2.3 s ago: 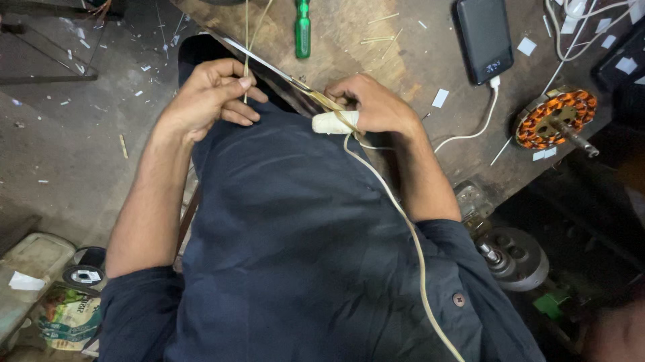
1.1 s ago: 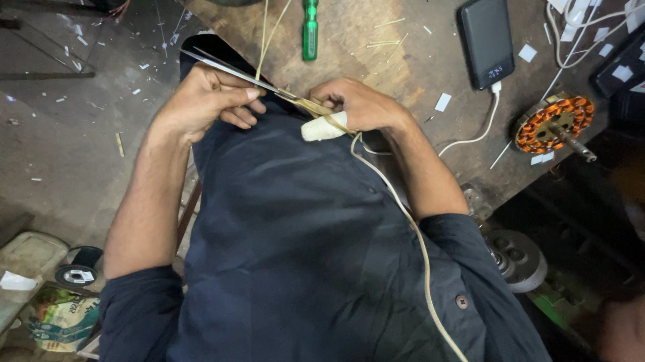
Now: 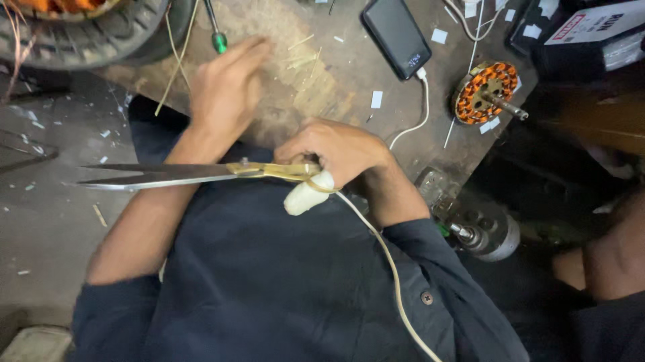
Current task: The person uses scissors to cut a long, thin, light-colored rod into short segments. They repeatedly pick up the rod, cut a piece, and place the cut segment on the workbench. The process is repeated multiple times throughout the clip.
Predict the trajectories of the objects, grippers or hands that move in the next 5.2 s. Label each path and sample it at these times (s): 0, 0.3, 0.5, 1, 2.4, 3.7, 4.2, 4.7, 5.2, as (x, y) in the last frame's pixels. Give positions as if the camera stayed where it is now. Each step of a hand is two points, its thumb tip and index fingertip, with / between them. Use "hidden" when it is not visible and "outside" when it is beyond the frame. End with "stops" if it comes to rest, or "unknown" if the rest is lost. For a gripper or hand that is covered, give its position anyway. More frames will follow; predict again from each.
large brass-handled scissors: (222, 172) (283, 134) (298, 119) (254, 123) (220, 127) (258, 139) (274, 130) (244, 122) (248, 123)
pair of long thin cream rods: (179, 58) (179, 58) (180, 70) (193, 87) (195, 79) (196, 41) (195, 70) (211, 73) (218, 73)
left hand: (253, 73)/(266, 54) (210, 99)/(182, 81) (190, 102)/(182, 93) (198, 122)/(205, 115) (193, 128)/(201, 127) (203, 79)/(184, 64) (185, 108)/(186, 106) (195, 125)/(200, 123) (200, 126)/(204, 126)
right hand: (294, 210)/(305, 171) (333, 169)/(337, 148) (340, 160)/(348, 143) (293, 156)/(308, 145) (254, 163)/(276, 144) (308, 186)/(323, 162) (322, 162)/(327, 146) (276, 152)/(291, 143) (282, 156)/(294, 139)

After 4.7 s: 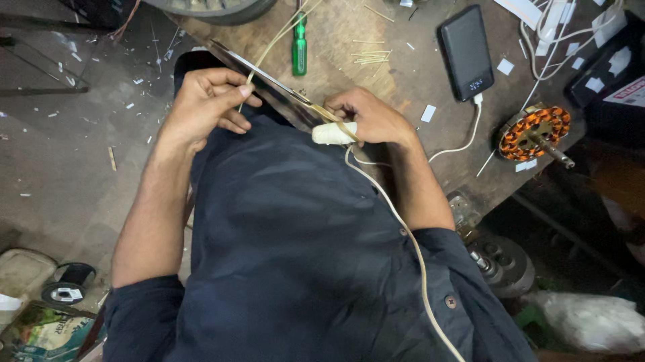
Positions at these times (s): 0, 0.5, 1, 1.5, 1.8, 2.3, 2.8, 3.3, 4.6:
large brass-handled scissors: (295, 96) (299, 98) (297, 100) (299, 115) (265, 107) (409, 103) (426, 135) (442, 166) (418, 87)
pair of long thin cream rods: (276, 38) (282, 40) (280, 34) (379, 122) (369, 154) (342, 256) (433, 144) (405, 172) (281, 23)
left hand: (248, 87)/(251, 86) (251, 90)/(253, 90) (236, 97)/(239, 77) (397, 180)/(401, 169) (315, 222)/(335, 201) (231, 243)/(270, 206) (331, 164)/(323, 148) (359, 177)/(365, 166) (226, 77)/(229, 70)
right hand: (319, 134)/(335, 129) (325, 139)/(339, 125) (338, 135)/(346, 132) (392, 190)/(382, 153) (462, 300)/(451, 215) (445, 165)/(437, 144) (448, 191)/(449, 167) (505, 211)/(487, 190) (428, 136)/(419, 131)

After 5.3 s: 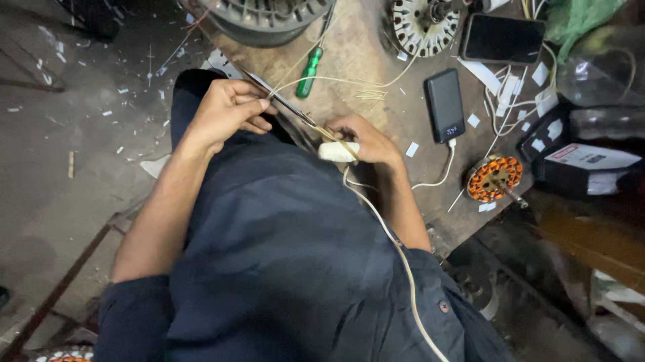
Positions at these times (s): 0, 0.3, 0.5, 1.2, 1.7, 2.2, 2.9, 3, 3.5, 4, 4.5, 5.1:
large brass-handled scissors: (302, 118) (290, 110) (289, 109) (284, 115) (283, 106) (316, 135) (390, 135) (389, 138) (331, 129) (325, 121) (322, 120) (308, 125)
pair of long thin cream rods: (314, 70) (305, 69) (305, 68) (303, 73) (335, 72) (335, 72) (329, 64) (330, 62) (326, 69) (305, 66) (304, 65) (314, 75)
left hand: (263, 102)/(270, 99) (261, 104)/(266, 100) (258, 104)/(264, 100) (251, 106)/(259, 102) (254, 105)/(257, 101) (368, 104)/(375, 95) (273, 86)/(270, 78) (274, 84)/(269, 79) (281, 110)/(283, 109) (272, 116)/(277, 115) (272, 116)/(274, 117) (274, 120)/(280, 112)
right hand: (326, 154)/(335, 147) (317, 140)/(325, 142) (311, 140)/(316, 143) (302, 145)/(306, 147) (308, 148)/(321, 148) (345, 190)/(357, 180) (437, 179)/(399, 173) (436, 181)/(398, 172) (353, 161)/(353, 158) (332, 156)/(354, 151) (342, 154)/(345, 150) (330, 161)/(341, 152)

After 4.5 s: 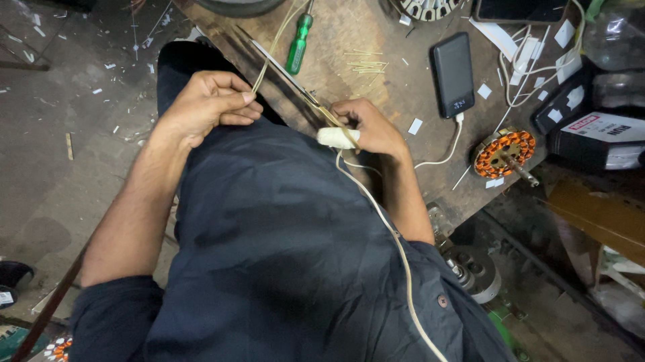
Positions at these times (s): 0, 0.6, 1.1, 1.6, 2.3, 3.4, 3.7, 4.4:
large brass-handled scissors: (306, 96) (290, 101) (289, 104) (303, 119) (433, 116) (384, 121) (338, 115) (315, 100)
pair of long thin cream rods: (281, 30) (294, 43) (290, 42) (288, 19) (288, 19) (319, 28) (318, 20) (292, 38)
left hand: (250, 92)/(253, 93) (251, 97)/(259, 87) (247, 100)/(256, 89) (313, 67)/(315, 56) (375, 105)/(377, 100) (273, 59)/(264, 36) (267, 68)/(268, 76) (267, 83)/(281, 87)
right hand: (329, 134)/(333, 129) (316, 143)/(329, 131) (315, 146)/(333, 139) (344, 177)/(355, 159) (481, 172)/(428, 160) (432, 163)/(398, 144) (362, 152)/(364, 143) (323, 142)/(335, 126)

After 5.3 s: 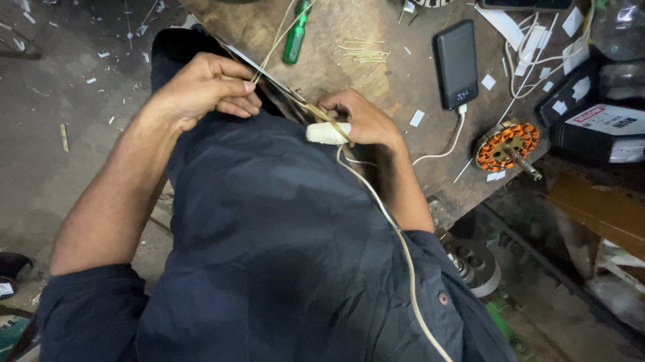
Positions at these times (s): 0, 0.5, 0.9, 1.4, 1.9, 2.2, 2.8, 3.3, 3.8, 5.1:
large brass-handled scissors: (290, 95) (282, 95) (276, 95) (295, 91) (329, 123) (344, 111) (340, 124) (309, 98) (307, 94) (290, 90)
pair of long thin cream rods: (280, 32) (285, 41) (270, 40) (297, 19) outside outside (303, 17) (293, 37) (276, 41) (267, 24)
short curved cream rod segment: hidden hidden hidden (240, 72) (335, 66) (392, 62) stops
left hand: (249, 84)/(258, 81) (246, 95)/(259, 87) (237, 92)/(250, 88) (233, 78)/(251, 74) (338, 28)/(352, 8) (262, 55)/(248, 23) (245, 47)/(247, 43) (243, 56)/(252, 63) (229, 73)/(234, 70) (237, 69)/(239, 69)
right hand: (317, 134)/(329, 124) (313, 128)/(317, 126) (305, 129)/(316, 132) (331, 138)/(335, 133) (360, 175)/(371, 163) (385, 163)/(369, 147) (367, 167)/(380, 151) (333, 137)/(336, 134) (327, 132)/(340, 133) (301, 129)/(314, 127)

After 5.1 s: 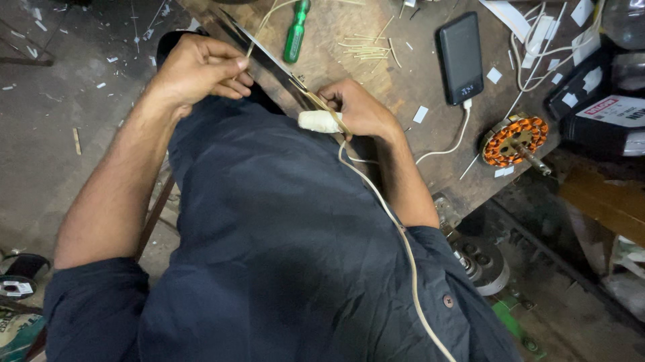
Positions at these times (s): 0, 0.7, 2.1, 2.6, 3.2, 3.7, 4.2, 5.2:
large brass-handled scissors: (295, 81) (291, 88) (337, 117) (351, 115) (348, 118) (307, 89) (308, 92) (298, 92)
pair of long thin cream rods: (272, 12) (290, 32) (314, 18) (314, 18) (285, 29) (281, 35) (280, 35) (298, 51)
left hand: (243, 60)/(245, 61) (251, 73)/(256, 70) (317, 61)/(318, 51) (276, 53)/(266, 30) (254, 44)/(258, 39) (255, 64)/(265, 69) (255, 68)/(262, 73) (266, 83)/(271, 81)
right hand: (307, 121)/(320, 119) (318, 124)/(314, 113) (360, 161)/(378, 148) (373, 164)/(391, 149) (367, 158)/(381, 143) (317, 132)/(337, 122) (320, 134)/(341, 126) (319, 140)/(335, 127)

